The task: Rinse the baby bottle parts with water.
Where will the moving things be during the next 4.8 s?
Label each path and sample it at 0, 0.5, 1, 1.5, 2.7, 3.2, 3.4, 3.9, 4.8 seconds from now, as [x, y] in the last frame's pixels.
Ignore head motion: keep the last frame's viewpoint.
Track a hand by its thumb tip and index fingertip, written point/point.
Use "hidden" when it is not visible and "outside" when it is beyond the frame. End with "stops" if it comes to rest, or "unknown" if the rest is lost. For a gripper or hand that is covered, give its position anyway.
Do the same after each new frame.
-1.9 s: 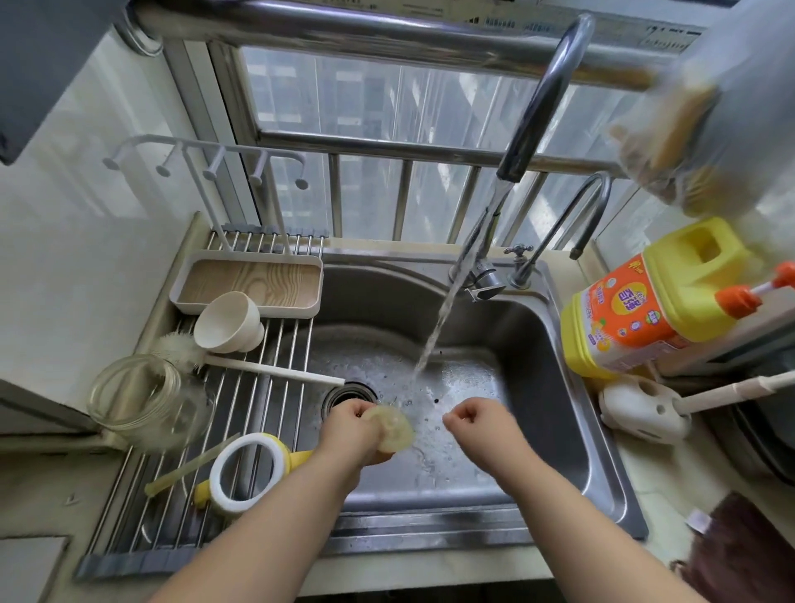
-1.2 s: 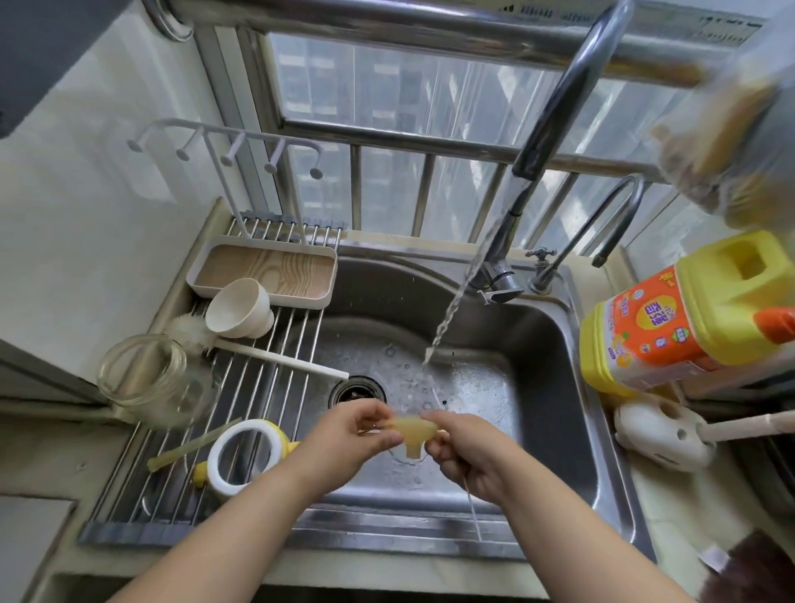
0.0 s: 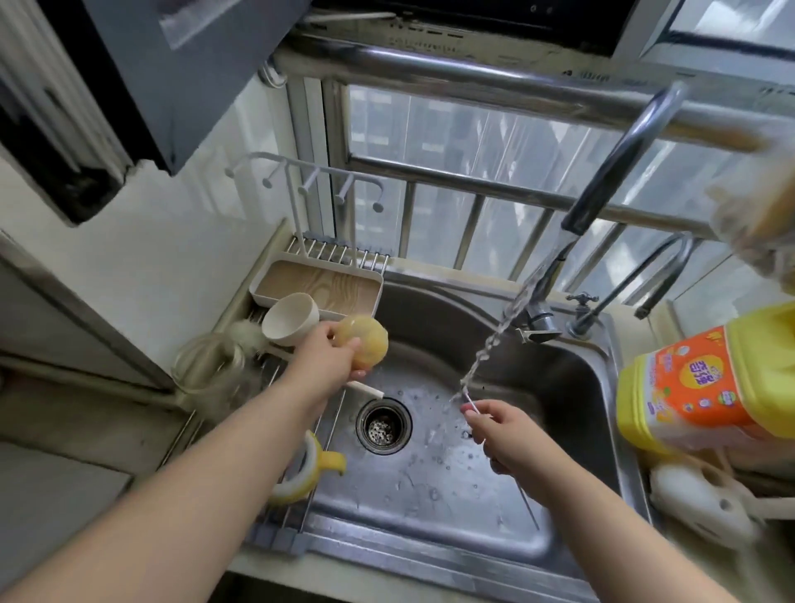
yellowish silicone bottle nipple: [361, 341] [364, 299] [360, 304] stops
thin white cleaning brush: [499, 458] [468, 376] [442, 345] [451, 339] [455, 488] [500, 480] [499, 482] [564, 458] outside
white bottle collar with yellow handles: [301, 468] [301, 468] [301, 468] [301, 468] [314, 431] [431, 431] [430, 451] [425, 440] [602, 481]
left hand: [355, 341]/[349, 330] [358, 288]/[354, 269] [354, 290]/[351, 274] [356, 280]/[357, 268] [320, 466]/[317, 381] [444, 475]/[434, 397] [452, 470]/[432, 428] [418, 423]/[417, 441] [606, 472]/[595, 474]
right hand: [467, 412]/[458, 415] [436, 337]/[426, 342] [418, 321]/[404, 323] [439, 329]/[425, 332] [452, 479]/[442, 493] [459, 426]/[451, 435] [464, 441]/[468, 462] [565, 465]/[554, 475] outside

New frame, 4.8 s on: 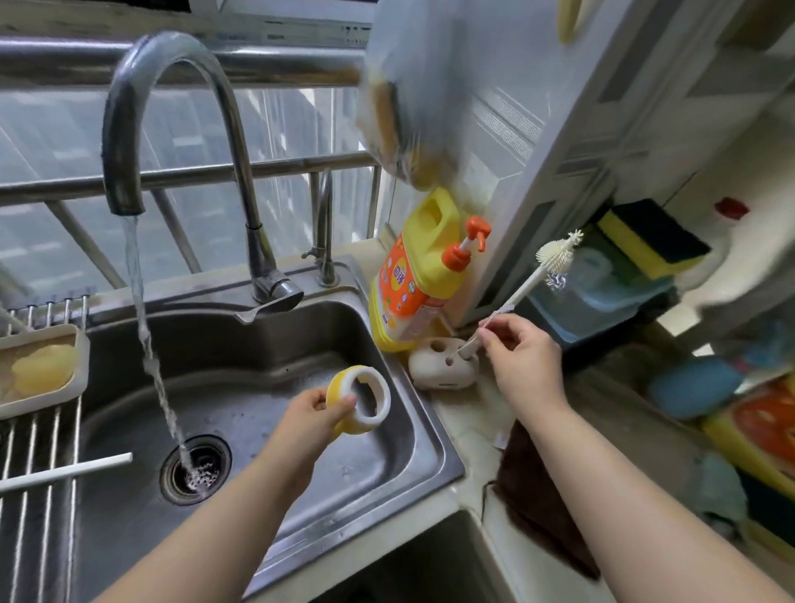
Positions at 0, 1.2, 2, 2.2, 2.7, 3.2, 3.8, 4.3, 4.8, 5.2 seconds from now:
white bottle collar with yellow handles: [360, 399] [132, 521] [124, 528] [132, 524] [113, 525] [107, 492] [138, 435] [165, 425] [159, 429] [157, 417]
long white bottle brush: [25, 480] [25, 480] [11, 481] [12, 469] outside [159, 359] [289, 430] [275, 458] [270, 389] [276, 376]
left hand: [356, 392]/[354, 397] [129, 511]/[136, 513] [111, 540]/[110, 531] [120, 536]/[118, 528] [99, 534]/[102, 525] [110, 491]/[105, 489] [109, 404]/[157, 422] [167, 417]/[171, 424] [161, 421]/[177, 419] [170, 427]/[180, 422]
right hand: [481, 330]/[478, 327] [232, 418]/[234, 424] [89, 464]/[93, 471] [100, 444]/[106, 453] [87, 430]/[78, 442] [236, 381]/[227, 396] [360, 440]/[347, 451] [255, 469]/[245, 475] [235, 398]/[221, 398] [236, 375]/[232, 380]

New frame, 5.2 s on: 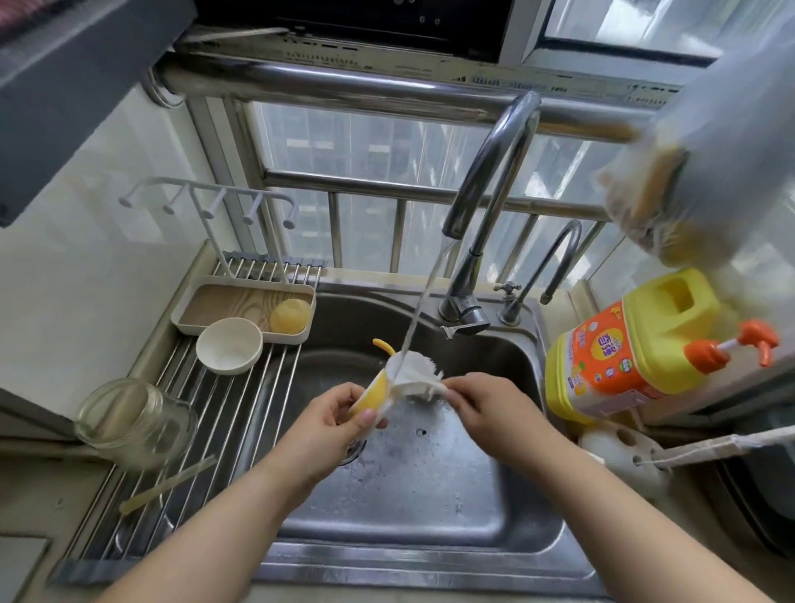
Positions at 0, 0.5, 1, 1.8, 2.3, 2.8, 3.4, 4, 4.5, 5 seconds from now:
white bottle collar with yellow handles: [374, 397] [365, 387] [375, 397] [366, 444] [362, 414] [358, 415] [367, 427] [352, 404] [358, 399] [360, 415]
long white bottle brush: [457, 398] [445, 382] [447, 386] [414, 421] [420, 429] [417, 442] [420, 445] [419, 443] [419, 441] [426, 453]
left hand: [378, 409]/[385, 407] [377, 383]/[381, 393] [375, 397]/[385, 400] [366, 412]/[383, 417] [382, 416]/[386, 398] [362, 408]/[374, 406] [358, 404]/[375, 417] [368, 414]/[368, 404] [368, 398]/[377, 395] [364, 406]/[374, 410]
right hand: [438, 387]/[428, 387] [423, 376]/[418, 383] [427, 380]/[422, 389] [403, 414]/[406, 444] [410, 422]/[408, 441] [406, 434]/[405, 449] [411, 440]/[410, 457] [410, 437]/[409, 451] [410, 436]/[412, 456] [415, 448]/[415, 464]

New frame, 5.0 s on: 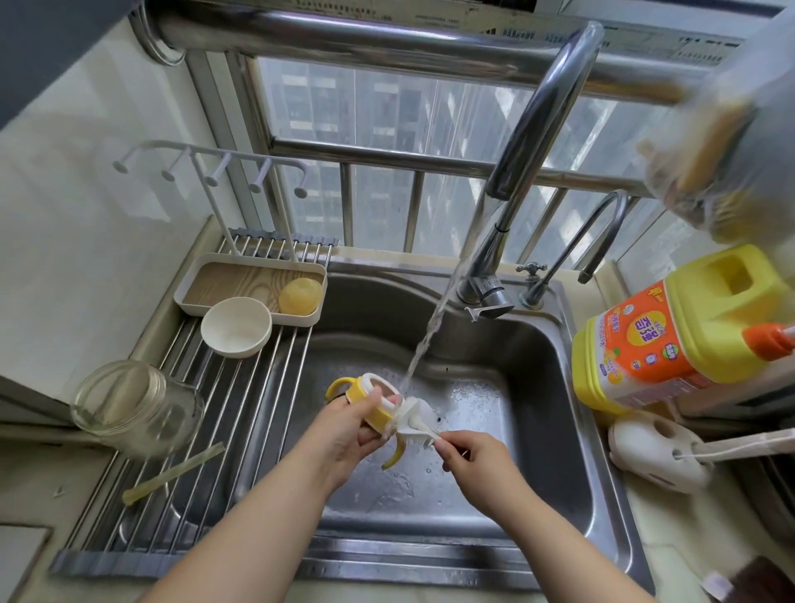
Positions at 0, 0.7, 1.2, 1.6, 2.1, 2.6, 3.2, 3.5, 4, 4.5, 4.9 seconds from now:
white bottle collar with yellow handles: [376, 402] [357, 398] [385, 421] [386, 427] [367, 425] [388, 443] [380, 423] [378, 423] [381, 428] [370, 417] [374, 433]
long white bottle brush: [450, 444] [436, 430] [446, 425] [435, 419] [470, 428] [458, 435] [494, 422] [491, 427] [491, 454] [455, 466] [485, 448]
left hand: [381, 393]/[391, 397] [379, 408]/[370, 396] [378, 409]/[389, 407] [388, 423]/[401, 409] [371, 457]/[362, 450] [378, 466]/[373, 432] [380, 414]/[385, 416] [384, 431]/[394, 399] [392, 410]/[396, 409] [394, 407]/[374, 386] [408, 417]/[392, 407]
right hand: [435, 438]/[434, 454] [424, 422]/[419, 437] [433, 413]/[433, 430] [421, 410]/[423, 431] [448, 420]/[470, 447] [414, 404]/[414, 417] [469, 406]/[476, 430] [442, 412]/[451, 427] [430, 434]/[443, 448] [418, 447]/[423, 464] [438, 430]/[449, 450]

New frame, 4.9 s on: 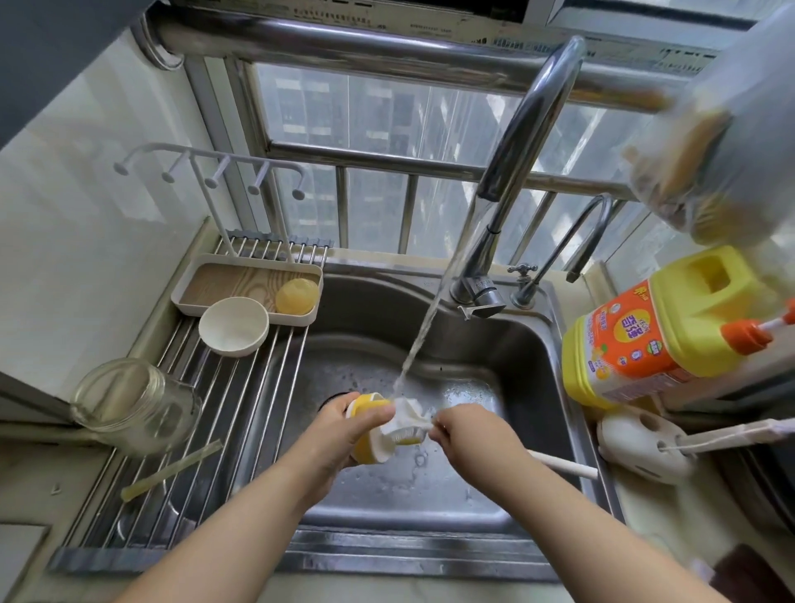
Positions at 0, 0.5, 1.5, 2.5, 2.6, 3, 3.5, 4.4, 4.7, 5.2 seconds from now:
white bottle collar with yellow handles: [370, 428] [369, 433] [374, 422] [355, 423] [362, 422] [358, 420] [359, 427] [328, 398] [304, 336] [283, 255]
long white bottle brush: [478, 443] [473, 460] [478, 437] [458, 421] [456, 403] [455, 428] [454, 416] [473, 402] [478, 394] [478, 345]
left hand: [404, 412]/[388, 404] [386, 418]/[382, 411] [370, 424]/[370, 431] [361, 422]/[356, 434] [363, 422]/[357, 436] [358, 423]/[353, 433] [358, 427]/[354, 435] [345, 410]/[328, 399] [315, 377]/[313, 369] [284, 303]/[288, 284]
right hand: [433, 425]/[443, 445] [426, 415]/[442, 442] [433, 393]/[436, 408] [410, 424]/[415, 432] [418, 407]/[415, 412] [402, 426]/[407, 431] [409, 418]/[410, 426] [456, 400]/[466, 421] [462, 388]/[469, 407] [444, 329]/[436, 342]

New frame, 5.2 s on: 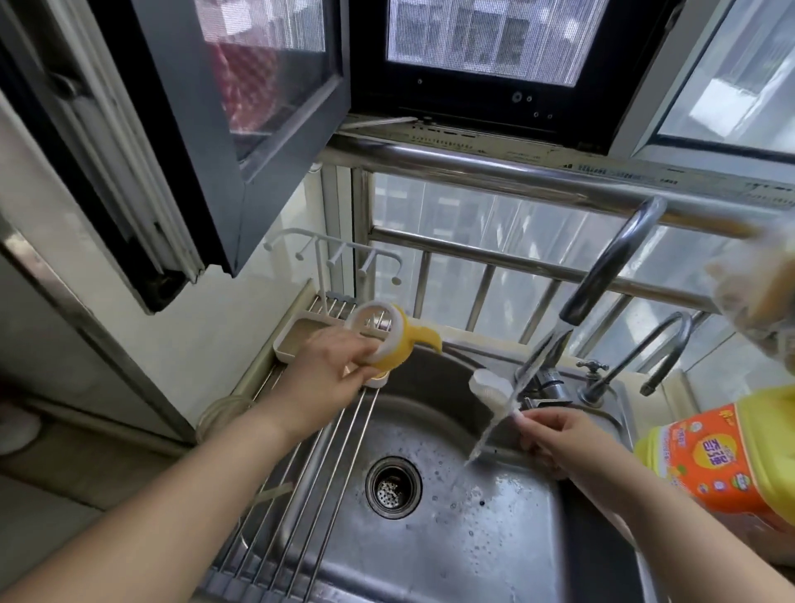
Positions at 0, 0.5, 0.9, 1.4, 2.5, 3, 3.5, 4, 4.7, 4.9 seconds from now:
white bottle collar with yellow handles: [380, 334] [421, 385] [418, 342] [387, 301] [383, 279] stops
long white bottle brush: [544, 443] [507, 409] [497, 357] [464, 318] [471, 319] [527, 436] [529, 555] [556, 588] [327, 490] [310, 462]
translucent yellowish straw: [273, 492] [273, 492] [273, 492] [273, 492] hidden hidden [247, 505] [317, 489] [255, 484] [227, 496]
left hand: [376, 376]/[379, 358] [418, 412]/[427, 393] [389, 335]/[378, 318] [362, 296]/[357, 288] [361, 267]/[345, 245] [327, 382]/[317, 352] [262, 501]/[270, 491] [331, 488]/[338, 480] [263, 492]/[266, 483] [245, 501]/[249, 491]
right hand: [510, 420]/[502, 431] [449, 387]/[462, 406] [452, 345]/[455, 360] [426, 302]/[420, 312] [445, 301]/[430, 298] [493, 410]/[478, 408] [504, 553]/[509, 573] [518, 553]/[510, 567] [319, 484]/[310, 480] [310, 457]/[300, 448]

